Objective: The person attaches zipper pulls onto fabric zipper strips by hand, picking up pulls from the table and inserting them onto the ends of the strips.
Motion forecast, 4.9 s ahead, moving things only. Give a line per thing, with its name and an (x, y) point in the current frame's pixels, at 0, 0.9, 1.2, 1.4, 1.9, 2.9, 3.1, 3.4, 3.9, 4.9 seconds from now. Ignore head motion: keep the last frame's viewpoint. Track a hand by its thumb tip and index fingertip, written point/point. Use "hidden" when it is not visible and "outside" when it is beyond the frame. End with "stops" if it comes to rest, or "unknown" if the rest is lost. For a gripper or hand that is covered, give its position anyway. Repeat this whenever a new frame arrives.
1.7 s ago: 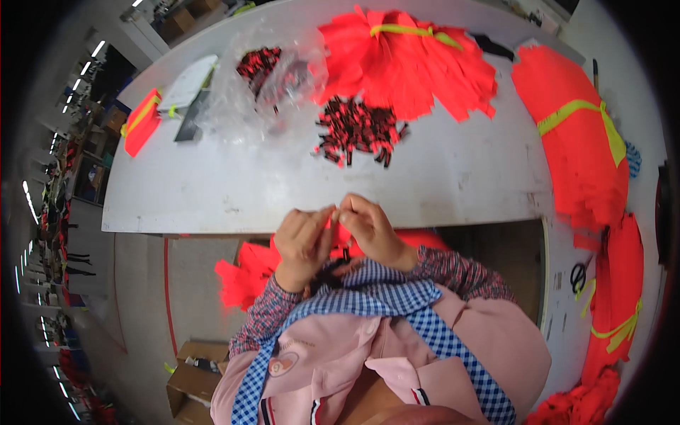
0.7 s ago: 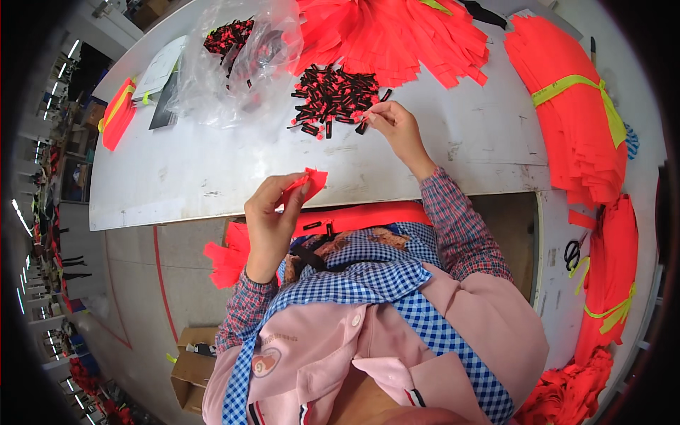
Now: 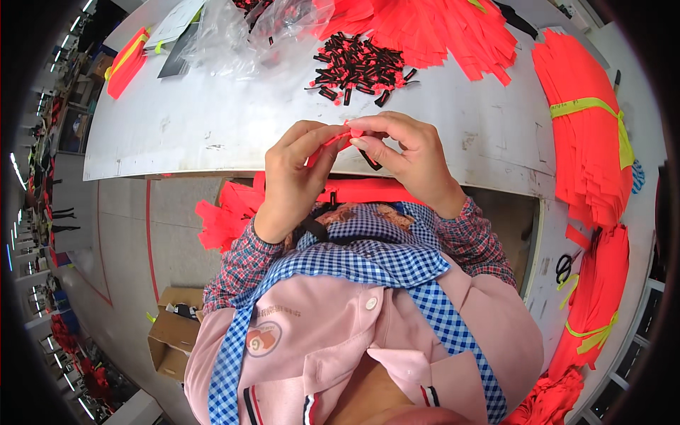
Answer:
red fabric zipper strip: (331, 147) (335, 158) (334, 169) (336, 171) (342, 174) (331, 179) (331, 179) (332, 180) (334, 176) (339, 197)
black zipper pull with red slider: (368, 156) (356, 154) (328, 155) (320, 157) (329, 170) (308, 182) (307, 181) (308, 183) (304, 166) (330, 178)
left hand: (337, 144)/(342, 128) (342, 150)/(346, 133) (324, 141)/(328, 106) (322, 142)/(334, 113) (332, 155)/(342, 131) (327, 169)/(337, 159) (326, 169)/(334, 159) (326, 175)/(334, 163) (325, 168)/(330, 156) (338, 180)/(341, 177)
right hand: (360, 144)/(356, 127) (360, 142)/(356, 121) (355, 142)/(346, 136) (353, 139)/(349, 143) (352, 143)/(351, 146) (335, 173)/(338, 158) (335, 173)/(338, 159) (334, 175)/(338, 164) (331, 165)/(338, 157) (345, 183)/(337, 181)

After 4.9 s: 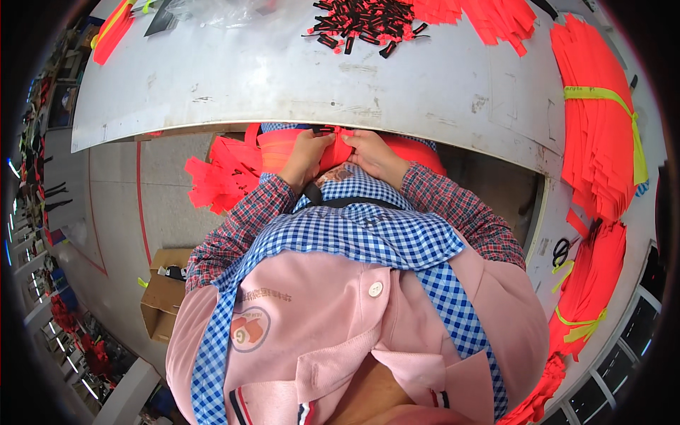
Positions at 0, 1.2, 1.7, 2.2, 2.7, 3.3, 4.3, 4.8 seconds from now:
red fabric zipper strip: (336, 151) (336, 143) (327, 139) (379, 100) (387, 121) (339, 141) stops
black zipper pull with red slider: (326, 131) (328, 111) (360, 130) (355, 178) (313, 152) hidden hidden hidden
red fabric zipper strip: hidden hidden hidden hidden hidden hidden (477, 19) (455, 17)
left hand: (335, 133)/(339, 130) (331, 126)/(338, 123) (341, 107)/(343, 115) (359, 164)/(364, 159) (306, 139)/(302, 132) (309, 38)/outside unknown
right hand: (342, 136)/(334, 134) (351, 122)/(342, 123) (346, 110)/(350, 108) (439, 47)/(423, 50) (501, 118)/(487, 114) (482, 70)/(488, 65) (479, 17)/(481, 21) (467, 39)/(478, 26)

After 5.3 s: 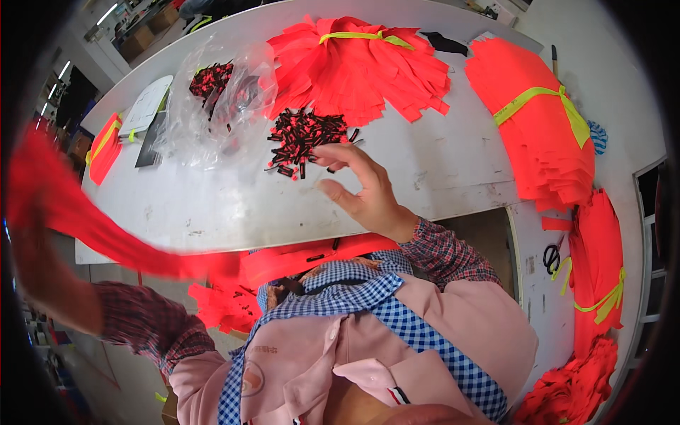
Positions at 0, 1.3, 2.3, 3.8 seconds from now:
red fabric zipper strip: (112, 236) (282, 230) (141, 305) (277, 220)
left hand: (63, 222)/(54, 189) (277, 222)/(275, 208) (104, 294)/(94, 282) (280, 221)/(281, 206)
right hand: (321, 188)/(321, 156) (287, 206)/(282, 212) (316, 177)/(310, 160) (306, 201)/(298, 192)

